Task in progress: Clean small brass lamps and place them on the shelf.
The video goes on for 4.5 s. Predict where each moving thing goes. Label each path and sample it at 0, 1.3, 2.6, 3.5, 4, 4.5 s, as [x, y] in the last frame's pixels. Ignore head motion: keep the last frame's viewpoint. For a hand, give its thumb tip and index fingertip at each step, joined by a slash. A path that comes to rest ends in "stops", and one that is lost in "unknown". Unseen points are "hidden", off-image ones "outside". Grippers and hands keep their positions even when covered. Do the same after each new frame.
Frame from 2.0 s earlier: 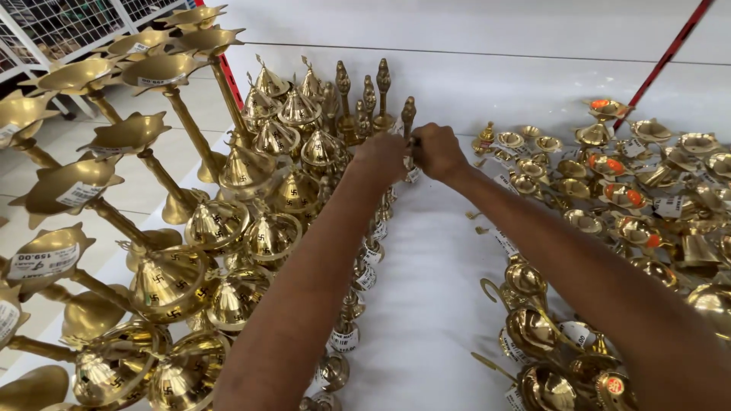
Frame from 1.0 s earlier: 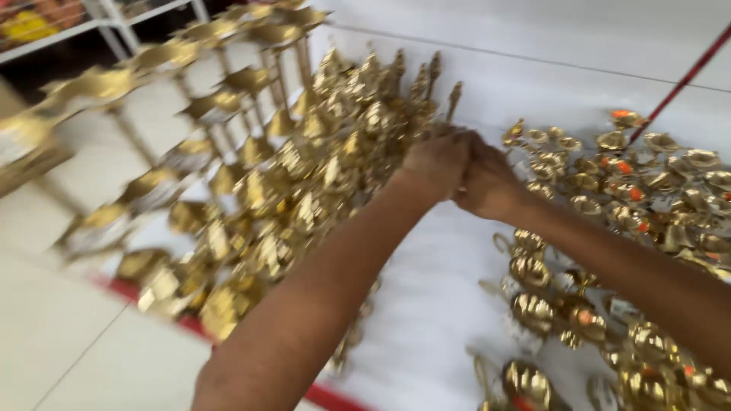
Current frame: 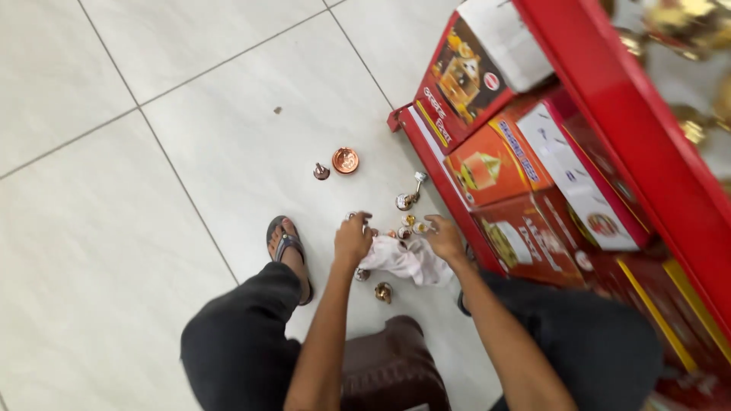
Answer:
white and pink cloth: [405, 260] [405, 260] [427, 229] [468, 205] [448, 274] [462, 187]
brass hand bell with ornate handle: [419, 183] [402, 217] [391, 181] [411, 177] [433, 181] [427, 194]
left hand: [371, 227]/[368, 216] [389, 230]/[394, 217] [391, 184]/[406, 181] [409, 171]/[427, 172] [434, 183]/[439, 178] [422, 188]/[430, 190]
right hand: [428, 229]/[427, 215] [422, 223]/[420, 215] [445, 201]/[436, 200] [459, 201]/[471, 179] [466, 208]/[452, 197] [436, 204]/[438, 183]

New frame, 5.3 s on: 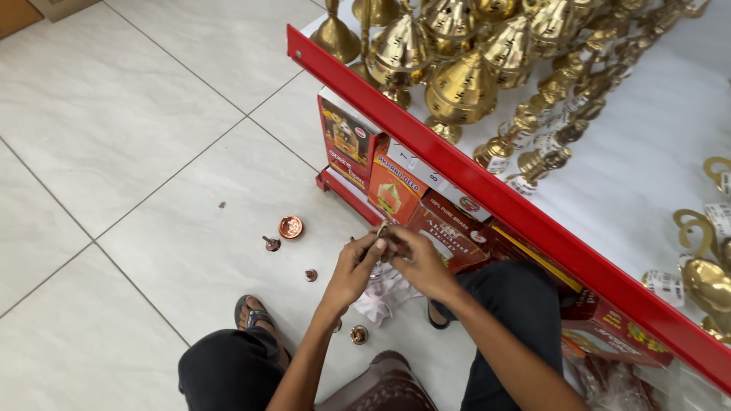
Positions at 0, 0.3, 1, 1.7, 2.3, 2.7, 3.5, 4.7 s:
white and pink cloth: [383, 295] [383, 295] [383, 295] [383, 295] [383, 295] [383, 295] [383, 295] [404, 297]
brass hand bell with ornate handle: [383, 235] [466, 247] outside outside outside outside hidden hidden
small copper bell with white label: [337, 324] [337, 324] [337, 324] [337, 324] [337, 324] [337, 324] [337, 324] [347, 340]
left hand: [383, 240]/[393, 248] [464, 259]/[467, 262] outside outside outside outside [589, 294]/[627, 229] [351, 355]/[348, 342]
right hand: [390, 261]/[378, 236] [466, 271]/[453, 243] outside outside outside outside [607, 296]/[656, 214] [390, 325]/[376, 309]

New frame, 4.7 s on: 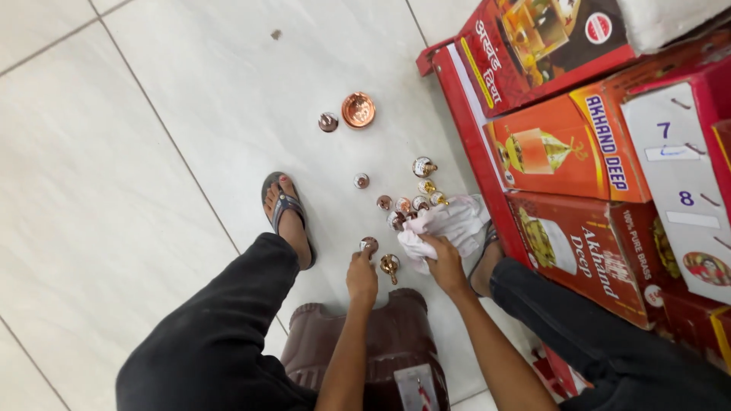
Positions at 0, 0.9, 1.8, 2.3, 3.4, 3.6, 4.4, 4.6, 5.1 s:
white and pink cloth: [443, 228] [473, 247] [447, 246] [433, 241] [464, 207] [463, 241] [494, 257] [460, 244] [521, 262]
small copper hand bell: [361, 180] [361, 180] [361, 180] [361, 180] [422, 198] [431, 239] [446, 248] [442, 263] [452, 234]
small dark brass bell: [389, 266] [394, 262] [401, 244] stops
small copper bell with white label: [369, 245] [380, 245] [395, 225] hidden hidden [380, 241] stops
left hand: [369, 264]/[370, 249] [393, 270]/[396, 268] [391, 228]/[397, 218] [384, 207]/[374, 197] [416, 177]/[432, 177] [428, 217]/[445, 215] [430, 222]/[454, 218] [432, 228]/[456, 228] [435, 221]/[456, 225]
right hand: [426, 256]/[420, 234] [498, 260]/[497, 243] [468, 245]/[463, 236] [427, 251]/[426, 243] [489, 196]/[510, 167] [454, 286]/[456, 249] [506, 271]/[513, 236] [470, 283]/[459, 255] [523, 260]/[547, 228]

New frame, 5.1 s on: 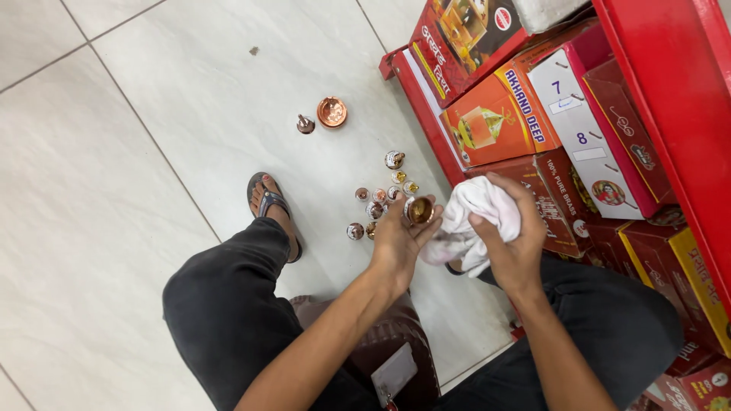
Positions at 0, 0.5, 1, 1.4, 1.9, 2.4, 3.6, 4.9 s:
white and pink cloth: [474, 223] [427, 261] [445, 232] [434, 263] [429, 228] [443, 227] [404, 204] [404, 204]
small copper hand bell: [418, 210] [411, 207] [407, 197] [418, 206] [415, 194] [426, 194] [442, 185] outside
left hand: [399, 196]/[420, 200] [418, 197]/[419, 193] [404, 181]/[414, 184] [415, 194]/[431, 196] [420, 186]/[429, 184] [421, 193]/[449, 193] [457, 185]/[468, 179] outside
right hand: [471, 218]/[488, 186] [423, 246]/[425, 207] [445, 240]/[446, 206] [429, 241]/[430, 208] [431, 246]/[434, 205] [465, 217]/[473, 182] [453, 204]/[451, 187] outside

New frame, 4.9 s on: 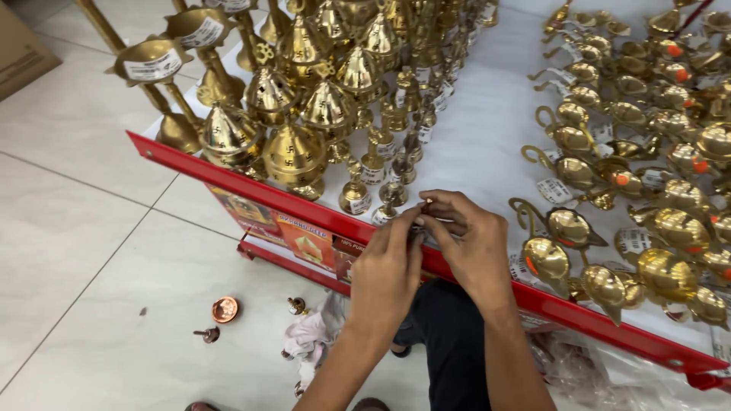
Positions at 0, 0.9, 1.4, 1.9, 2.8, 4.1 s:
white and pink cloth: [313, 338] [313, 338] [313, 338] [300, 362] [262, 385] [279, 366]
small copper hand bell: [420, 224] [438, 217] [438, 217] [438, 217] [438, 217] hidden
small copper hand bell: hidden hidden hidden hidden [268, 354] [330, 377]
left hand: [416, 237]/[411, 208] [273, 328]/[255, 299] [243, 358]/[219, 338] [285, 380]/[285, 366] [246, 363]/[280, 342] [305, 362]/[301, 343]
right hand: [424, 215]/[424, 194] [274, 329]/[254, 301] [245, 362]/[226, 338] [292, 378]/[281, 357] [264, 395]/[254, 368] [270, 348]/[270, 341]

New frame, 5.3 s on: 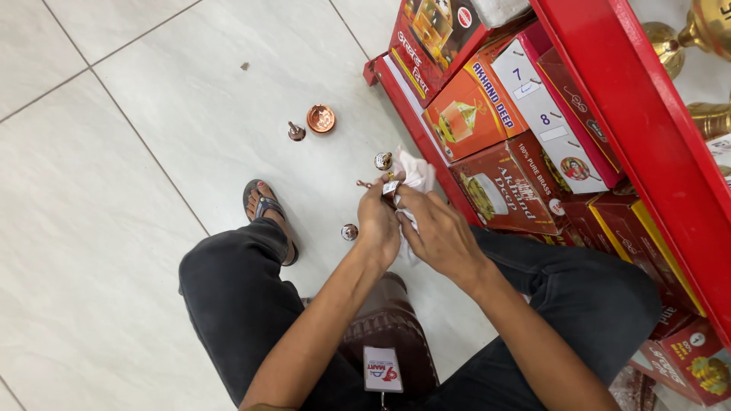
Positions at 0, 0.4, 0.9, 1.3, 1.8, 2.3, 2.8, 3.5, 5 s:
white and pink cloth: [413, 194] [437, 238] [414, 201] [411, 244] [411, 218] [388, 198] [401, 265] [407, 185] [462, 279]
small copper hand bell: [384, 188] [382, 190] [380, 189] [382, 198] [372, 197] [374, 200] [374, 206] [377, 196] [498, 214]
left hand: [378, 181]/[400, 175] [369, 176]/[379, 173] [370, 181]/[393, 173] [377, 184]/[388, 178] [369, 184]/[371, 180] [364, 178]/[375, 178] [348, 166]/[371, 172] [367, 172]/[383, 172] [517, 223]/[530, 201]
right hand: [403, 219]/[402, 201] [443, 208]/[455, 185] [406, 221]/[404, 196] [410, 215]/[420, 198] [423, 213]/[437, 198] [396, 229]/[388, 212] [394, 242]/[388, 210] [399, 227]/[410, 184] [497, 224]/[505, 202]

